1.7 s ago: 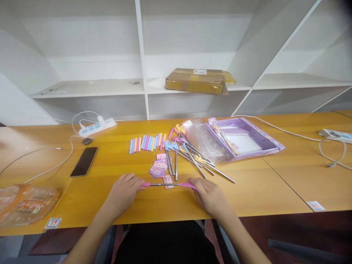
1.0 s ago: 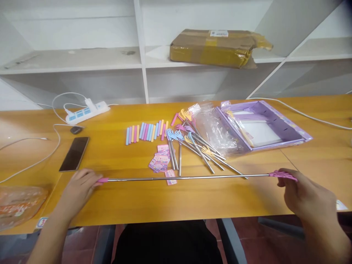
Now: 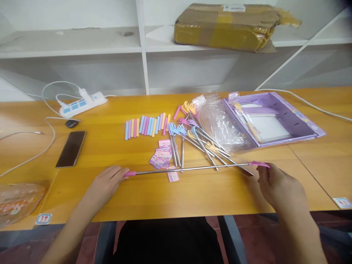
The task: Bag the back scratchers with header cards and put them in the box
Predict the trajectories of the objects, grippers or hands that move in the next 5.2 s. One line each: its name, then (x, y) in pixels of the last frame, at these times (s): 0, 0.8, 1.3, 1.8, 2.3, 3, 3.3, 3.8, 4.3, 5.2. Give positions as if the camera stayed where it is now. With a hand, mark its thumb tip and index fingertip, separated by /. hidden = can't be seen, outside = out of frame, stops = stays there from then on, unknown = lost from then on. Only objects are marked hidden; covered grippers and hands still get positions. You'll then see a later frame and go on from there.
pink telescopic back scratcher: (190, 169) (170, 183) (163, 186) (161, 180) (162, 181) (183, 174) (194, 172) (190, 159) (169, 146) (160, 146)
left hand: (126, 177)/(128, 174) (156, 188)/(160, 183) (152, 191)/(153, 188) (151, 182)/(150, 182) (143, 178)/(137, 183) unknown
right hand: (261, 169)/(262, 172) (202, 181)/(198, 187) (189, 184)/(181, 180) (188, 179)/(177, 176) (198, 180)/(189, 179) (281, 182)/(276, 177) (287, 173)/(277, 168) (255, 159)/(248, 154) (196, 137)/(190, 136) (214, 127)/(207, 119)

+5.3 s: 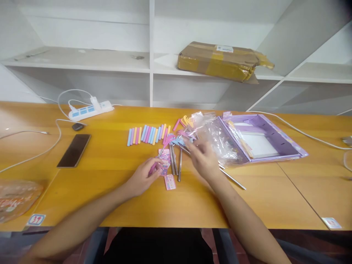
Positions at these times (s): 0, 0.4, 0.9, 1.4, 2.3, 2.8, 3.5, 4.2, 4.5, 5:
pink telescopic back scratcher: (161, 154) (160, 155) (169, 163) (192, 158) (177, 180) (176, 181) (174, 175) (172, 177) (163, 168) (153, 161)
clear plastic sleeve bag: (197, 133) (129, 158) (137, 153) (108, 141) (119, 141) (126, 144) (126, 140) (119, 132) (105, 127) (123, 139)
left hand: (161, 170)/(163, 165) (163, 172)/(166, 164) (169, 184)/(169, 188) (145, 151)/(145, 155) (147, 152)/(146, 156) (156, 163)/(156, 161) (151, 154)/(154, 160) (157, 164)/(160, 160) (147, 152)/(147, 150) (155, 161)/(157, 164)
right hand: (191, 151)/(184, 142) (167, 179)/(154, 174) (167, 164)/(164, 164) (192, 154)/(183, 156) (170, 172)/(171, 183) (168, 173)/(159, 167) (170, 172)/(161, 168) (166, 173)/(159, 165) (167, 172)/(165, 177) (165, 175)/(161, 175)

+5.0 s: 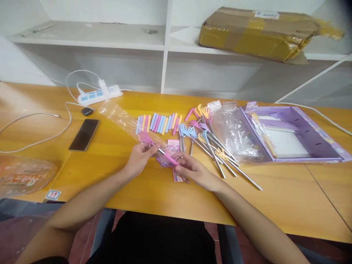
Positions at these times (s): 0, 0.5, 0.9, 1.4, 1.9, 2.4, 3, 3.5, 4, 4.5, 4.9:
pink telescopic back scratcher: (161, 151) (155, 146) (154, 143) (155, 145) (164, 143) (164, 143) (170, 149) (178, 178) (165, 211) (168, 206) (167, 204)
clear plastic sleeve bag: (131, 125) (137, 132) (151, 137) (153, 139) (161, 139) (161, 135) (168, 141) (176, 176) (165, 204) stops
left hand: (164, 151)/(165, 154) (161, 148)/(163, 152) (175, 170)/(173, 171) (168, 156)/(166, 161) (172, 164)/(172, 170) (174, 168)/(172, 170) (176, 172)/(176, 180) (174, 188)/(171, 196) (168, 159)/(167, 159) (170, 164)/(171, 159) (164, 151)/(164, 149)
right hand: (174, 167)/(169, 166) (177, 168)/(181, 163) (170, 178)/(173, 159) (184, 163)/(177, 157) (174, 173)/(173, 171) (173, 168)/(177, 169) (176, 172)/(178, 178) (177, 166)/(177, 170) (168, 196)/(167, 198) (175, 160)/(174, 151) (177, 155)/(178, 154)

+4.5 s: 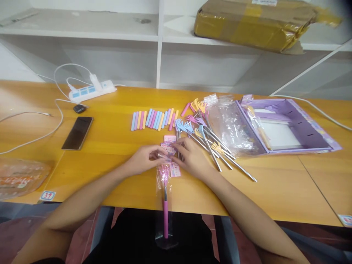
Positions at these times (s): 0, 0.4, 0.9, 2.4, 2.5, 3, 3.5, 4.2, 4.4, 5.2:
pink header card: (169, 153) (167, 151) (172, 147) (169, 153) (169, 153) (167, 156) (167, 157) (166, 159) (165, 158) (168, 160)
left hand: (167, 160)/(168, 155) (160, 148)/(160, 145) (165, 156)/(165, 151) (164, 158)/(170, 148) (164, 158)/(169, 148) (163, 158)/(170, 148) (165, 159)/(172, 149) (167, 161)/(169, 155) (167, 164)/(171, 157) (169, 164)/(170, 160)
right hand: (172, 156)/(170, 146) (174, 151)/(175, 150) (178, 150)/(180, 147) (177, 153)/(176, 152) (178, 153)/(175, 152) (178, 157)/(171, 156) (177, 160)/(168, 156) (177, 164)/(169, 163) (176, 164)/(169, 164) (171, 164)/(167, 156)

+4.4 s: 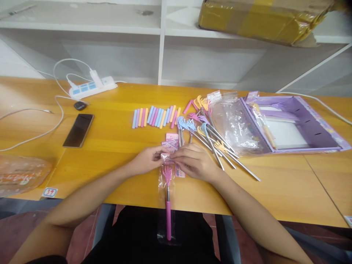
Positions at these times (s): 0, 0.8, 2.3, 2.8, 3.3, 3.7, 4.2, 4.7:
pink telescopic back scratcher: (168, 202) (170, 204) (263, 119) (260, 116) (266, 120) stops
clear plastic sleeve bag: (167, 199) (169, 202) (262, 115) (259, 114) (266, 118) stops
pink header card: (167, 157) (170, 158) (260, 91) (253, 94) stops
blue handle grip: (134, 119) (134, 119) (134, 119) (134, 119) (134, 117) (132, 118) (140, 122) (162, 148)
blue telescopic back scratcher: (213, 147) (213, 147) (213, 147) (213, 147) (213, 147) (216, 148) (231, 133) (199, 140)
left hand: (169, 162)/(172, 156) (170, 163)/(172, 159) (160, 146)/(165, 147) (157, 142)/(160, 143) (134, 124)/(135, 117) (133, 123)/(134, 120) (138, 127)/(140, 122) (159, 150)/(164, 146)
right hand: (178, 163)/(171, 162) (173, 163)/(169, 155) (266, 119)/(262, 117) (264, 121)/(266, 118) (247, 119)/(246, 124) (203, 133)/(213, 138) (231, 115)/(236, 125) (217, 123)/(212, 132)

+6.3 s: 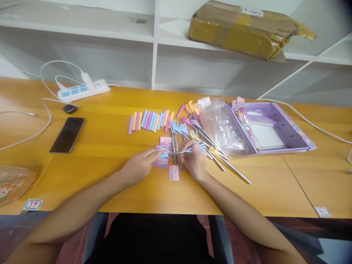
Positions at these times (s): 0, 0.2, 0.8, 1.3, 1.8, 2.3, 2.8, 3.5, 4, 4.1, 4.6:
blue handle grip: (160, 156) (161, 158) (156, 152) (133, 182) (101, 166) (93, 169) (107, 171) (148, 182) (143, 180) (132, 173) (84, 166)
blue telescopic back scratcher: (179, 153) (180, 154) (178, 146) (171, 185) (176, 173) (183, 176) (194, 174) (165, 184) (163, 182) (163, 178) (175, 172)
left hand: (154, 159)/(163, 154) (154, 160)/(165, 156) (156, 153)/(159, 154) (163, 181)/(160, 181) (131, 165)/(131, 165) (104, 170)/(104, 165) (107, 171)/(112, 166) (150, 178)/(152, 178) (141, 175)/(142, 181) (127, 168)/(130, 173) (87, 163)/(88, 169)
right hand: (197, 144)/(185, 152) (195, 146)/(183, 154) (184, 147)/(180, 137) (177, 182)/(175, 181) (219, 175)/(211, 171) (253, 183)/(249, 179) (264, 177)/(259, 172) (179, 180)/(172, 179) (178, 180)/(172, 178) (192, 176)/(183, 173) (249, 178)/(244, 171)

